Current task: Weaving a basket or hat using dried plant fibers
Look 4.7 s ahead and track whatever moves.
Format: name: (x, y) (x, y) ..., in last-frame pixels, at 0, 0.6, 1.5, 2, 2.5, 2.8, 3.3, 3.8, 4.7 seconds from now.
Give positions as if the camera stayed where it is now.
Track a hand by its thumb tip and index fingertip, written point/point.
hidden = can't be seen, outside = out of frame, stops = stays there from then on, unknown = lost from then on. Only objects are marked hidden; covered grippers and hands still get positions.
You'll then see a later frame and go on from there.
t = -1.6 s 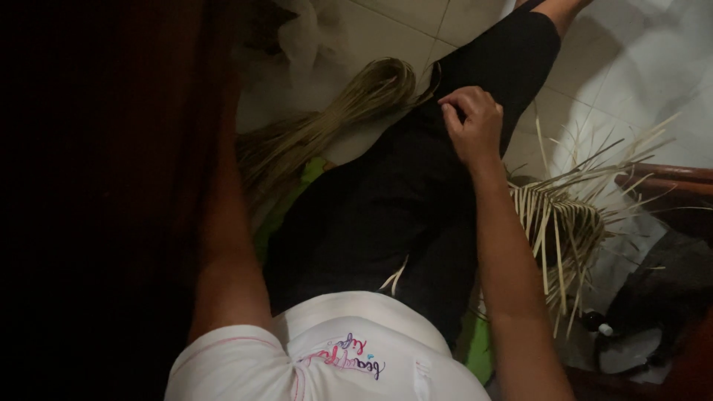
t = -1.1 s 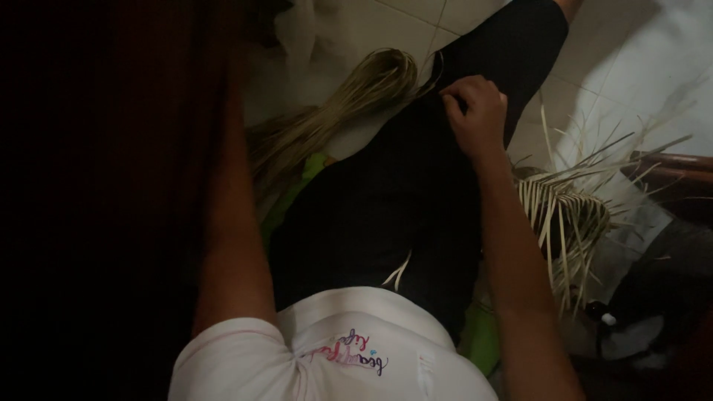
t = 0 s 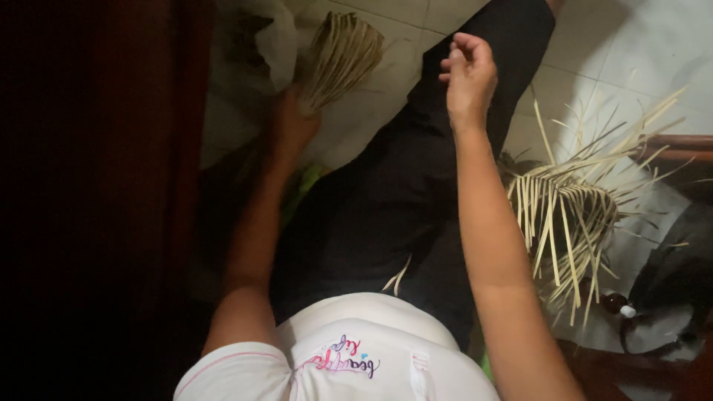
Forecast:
tied bundle of dried plant fibers: (303, 106) (300, 100) (319, 136) stops
single long dried fiber strip: hidden (395, 74) hidden hidden (400, 83) (490, 137) (496, 143) (531, 198) (542, 236)
left hand: (318, 112)/(306, 86) (311, 111)/(296, 78) (311, 119)/(302, 114) (316, 93)/(311, 96) (472, 107)/(481, 100) (483, 123)/(485, 121) (411, 72)/(416, 67) (385, 20)/(388, 28) (550, 243)/(552, 240)
right hand: (456, 52)/(456, 38) (431, 62)/(441, 29) (432, 62)/(428, 47) (428, 69)/(424, 58) (483, 109)/(481, 108) (497, 151)/(492, 155) (642, 257)/(632, 272) (660, 255)/(638, 265) (532, 249)/(542, 240)

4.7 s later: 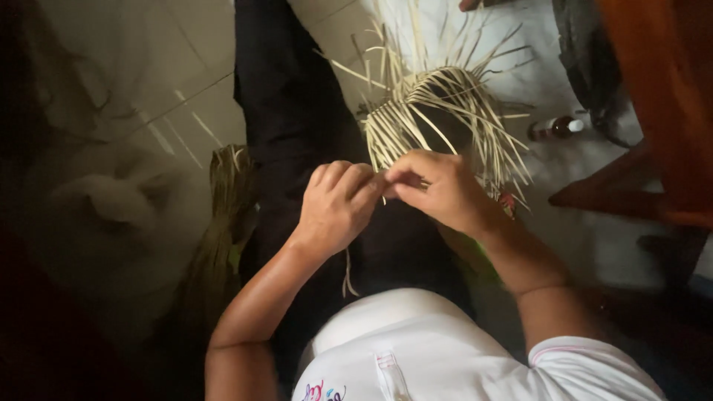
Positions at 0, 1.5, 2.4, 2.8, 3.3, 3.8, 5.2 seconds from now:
partly woven straw basket: (437, 125) (437, 125) (437, 125) (437, 125) (424, 129) (427, 130) (418, 135)
single long dried fiber strip: (382, 178) (372, 156) (375, 135) (351, 122) (371, 129) hidden hidden
left hand: (385, 182)/(389, 177) (352, 158)/(359, 152) (365, 139)/(372, 133) (305, 105)/(308, 110) (370, 146)/(365, 145) (359, 119)/(362, 109) (360, 116)/(361, 115)
right hand: (394, 189)/(389, 179) (387, 159)/(394, 169) (385, 139)/(383, 134) (401, 134)/(404, 138) (384, 124)/(386, 124) (393, 123)/(394, 126) (390, 115)/(387, 110)

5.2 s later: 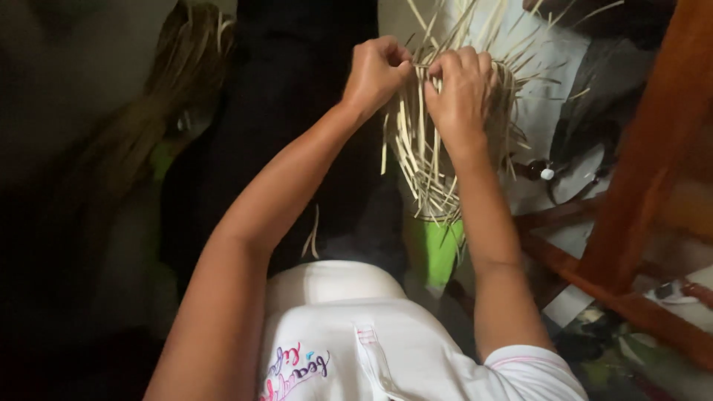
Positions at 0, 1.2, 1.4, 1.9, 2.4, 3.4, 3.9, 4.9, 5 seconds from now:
left hand: (403, 67)/(403, 66) (409, 55)/(413, 59) (411, 61)/(418, 55) (406, 62)/(410, 54) (410, 55)/(408, 60) (417, 63)/(414, 60) (414, 68)/(404, 70) (406, 69)/(405, 65) (408, 69)/(406, 65)
right hand: (432, 82)/(436, 75) (420, 60)/(413, 65) (422, 48)/(419, 48) (421, 51)/(411, 57) (424, 71)/(417, 66) (437, 85)/(428, 88) (449, 142)/(444, 141) (524, 122)/(505, 150) (620, 158)/(609, 149)

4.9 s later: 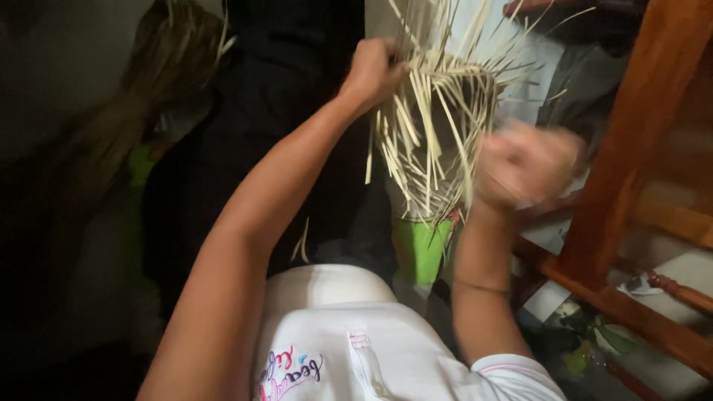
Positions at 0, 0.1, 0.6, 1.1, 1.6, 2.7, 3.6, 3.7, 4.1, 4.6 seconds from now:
partly woven straw basket: (437, 125) (440, 123) (446, 151) (446, 151) (446, 151) (451, 142) (450, 140) (447, 139) (456, 135) (441, 135)
left hand: (401, 70)/(400, 67) (404, 70)/(402, 66) (381, 123)/(385, 114) outside outside (430, 95)/(419, 93) (427, 91)/(416, 97) (428, 87)/(414, 97) (409, 80)/(395, 76) (395, 71)/(385, 73)
right hand: (519, 124)/(500, 151) (613, 159)/(603, 151) (389, 119)/(399, 119) (409, 123)/(401, 127) (583, 149)/(593, 136) (448, 98)/(449, 93) (445, 88)/(449, 94) (444, 95)/(450, 100) (383, 110)/(384, 113) (444, 125)/(467, 74)

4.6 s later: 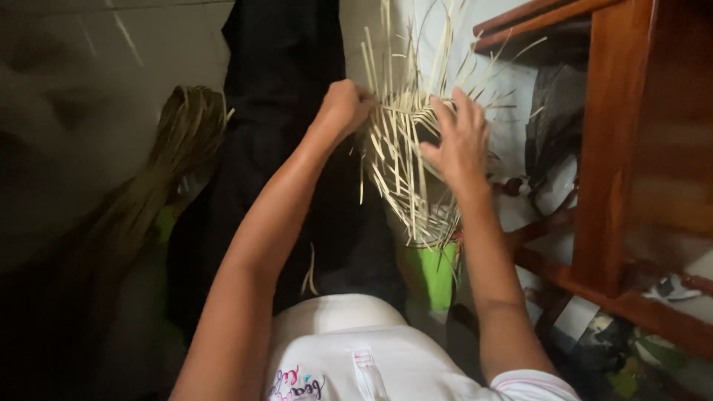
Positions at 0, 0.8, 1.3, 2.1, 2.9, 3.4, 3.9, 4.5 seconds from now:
left hand: (370, 105)/(363, 108) (371, 102)/(373, 98) (375, 113)/(378, 110) (371, 112)/(374, 111) (372, 112)/(374, 110) (379, 115)/(375, 112) stops
right hand: (424, 144)/(435, 97) (381, 103)/(390, 94) (380, 104)/(385, 100) (383, 104)/(389, 105) (388, 81)/(397, 91) (382, 100)/(391, 99) (382, 131)/(386, 126) (392, 107)/(393, 110)

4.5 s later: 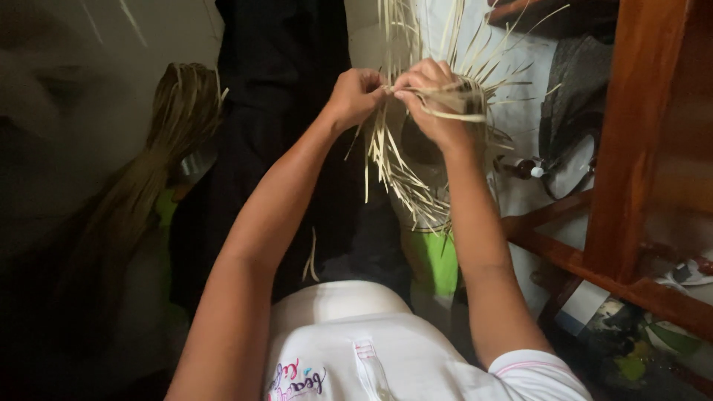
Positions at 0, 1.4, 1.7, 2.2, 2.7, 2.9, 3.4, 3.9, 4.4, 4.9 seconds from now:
left hand: (383, 93)/(384, 95) (392, 89)/(397, 85) (389, 88)/(391, 88) (395, 91)/(394, 93) (402, 98)/(398, 88) (395, 89)/(397, 91) (399, 98)/(397, 99) (397, 100)/(396, 99) (408, 90)/(400, 94) (408, 97)/(410, 93)
right hand: (399, 87)/(400, 91) (402, 65)/(407, 76) (406, 81)/(411, 96) (410, 63)/(409, 72) (415, 65)/(423, 67) (412, 80)/(420, 89) (412, 94)/(418, 98) (417, 85)/(428, 90) (417, 83)/(425, 88) (419, 77)/(421, 81)

